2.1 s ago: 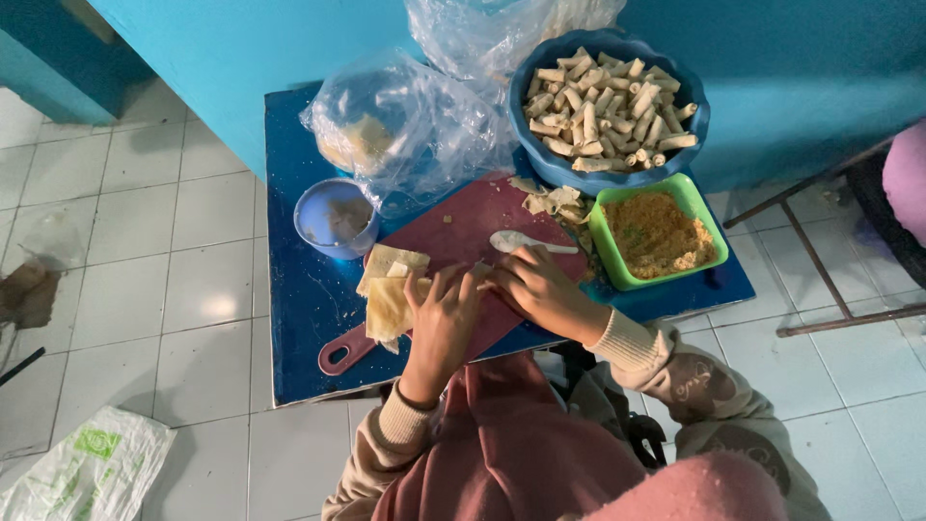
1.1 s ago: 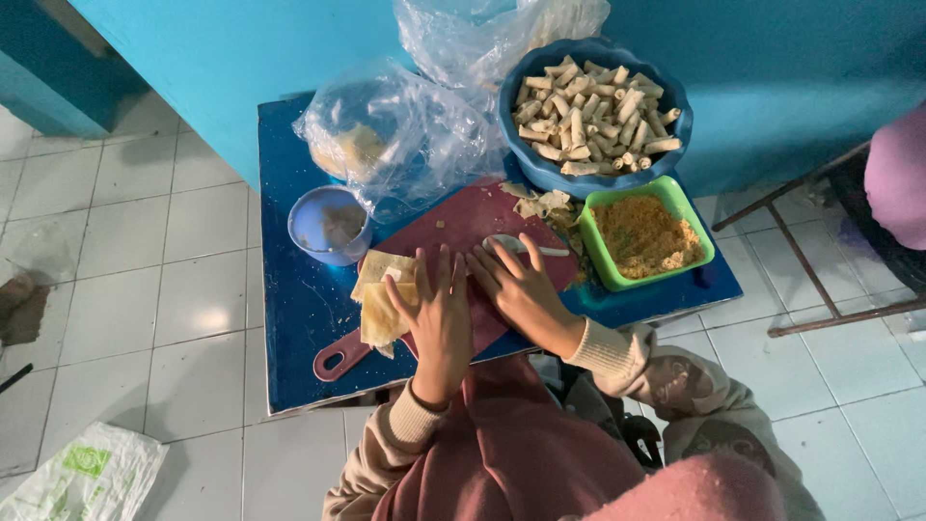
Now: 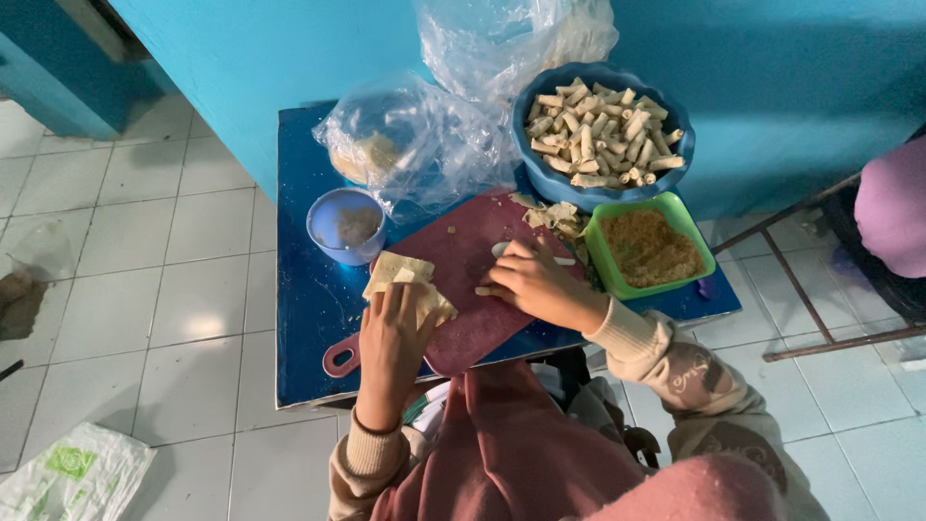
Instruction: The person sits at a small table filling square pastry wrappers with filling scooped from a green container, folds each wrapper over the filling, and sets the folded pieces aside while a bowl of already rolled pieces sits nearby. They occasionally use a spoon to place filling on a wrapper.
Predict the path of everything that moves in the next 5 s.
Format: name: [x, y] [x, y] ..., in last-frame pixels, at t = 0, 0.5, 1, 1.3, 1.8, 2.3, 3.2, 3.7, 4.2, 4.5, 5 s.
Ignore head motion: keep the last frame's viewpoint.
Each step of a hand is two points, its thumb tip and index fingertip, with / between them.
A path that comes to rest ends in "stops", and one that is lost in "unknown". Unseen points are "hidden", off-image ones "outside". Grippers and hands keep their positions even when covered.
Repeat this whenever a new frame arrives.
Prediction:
small rolled pastry: [486, 289] [526, 241] hidden hidden hidden hidden hidden hidden hidden hidden hidden
single square pastry wrapper: hidden hidden hidden [414, 293] [454, 281] [483, 285] [493, 298] [500, 301] stops
stack of pastry wrappers: [424, 304] [426, 303] [414, 300] [406, 297] [419, 294] [434, 295] [403, 292] stops
left hand: [437, 313]/[418, 290] [415, 306]/[410, 295] [392, 294]/[394, 286] [385, 284]/[385, 276] [444, 279]/[443, 265] [426, 288]/[419, 274] [482, 317]/[470, 288] [479, 291]/[472, 280] [486, 287]/[479, 277] [478, 292]/[479, 282] [471, 308]/[477, 288]
right hand: [485, 297]/[484, 284] [533, 244]/[522, 230] [447, 328]/[418, 305] [448, 339]/[437, 325] [449, 313]/[460, 292] [503, 279]/[499, 268] [528, 286]/[520, 271] [531, 265]/[535, 254] [524, 289]/[534, 277] [534, 272]/[530, 256] [532, 284]/[514, 266]

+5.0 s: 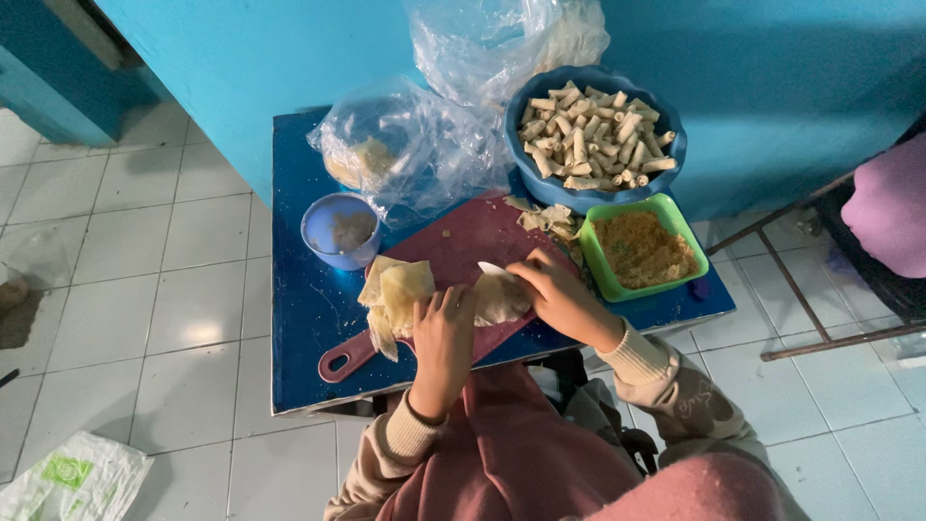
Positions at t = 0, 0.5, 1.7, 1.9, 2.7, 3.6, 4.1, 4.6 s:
white plastic spoon: [498, 271] [503, 277] [477, 270] [505, 248] [515, 250] stops
right hand: [528, 287]/[509, 269] [524, 293]/[493, 273] [489, 282]/[496, 272] [524, 253]/[515, 236] [617, 269]/[640, 270] [607, 262]/[606, 245] [625, 252]/[625, 253] [522, 277]/[531, 278]

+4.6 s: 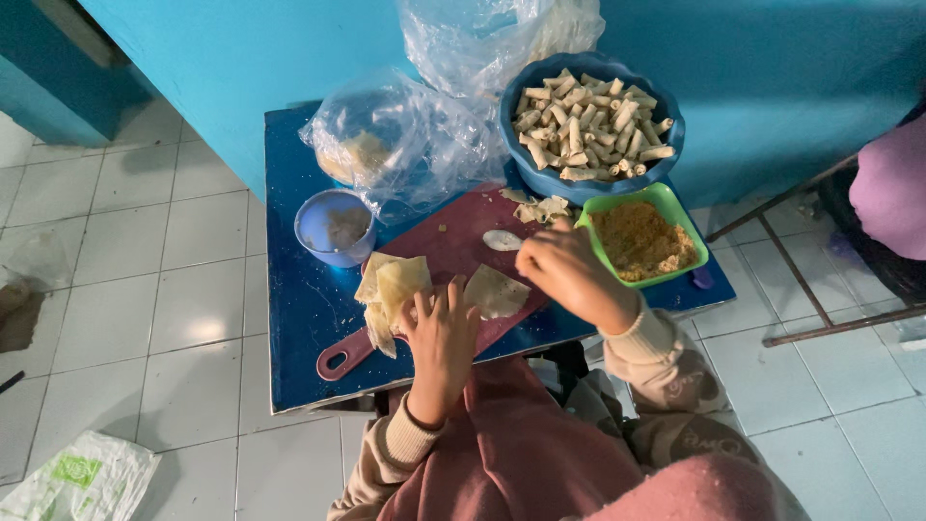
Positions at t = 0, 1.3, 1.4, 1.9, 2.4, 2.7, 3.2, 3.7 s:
left hand: [478, 311]/[461, 276] [478, 306]/[475, 293] [476, 307]/[474, 289] [485, 312]/[479, 296] [491, 330]/[482, 305] [478, 312]/[471, 309] [482, 297]/[473, 293] [482, 292]/[471, 273]
right hand: [522, 269]/[530, 271] [519, 296]/[522, 284] [519, 298]/[521, 286] [509, 298]/[503, 281] [509, 314]/[489, 300] [494, 334]/[490, 298] [498, 299]/[496, 290] [502, 298]/[495, 285]

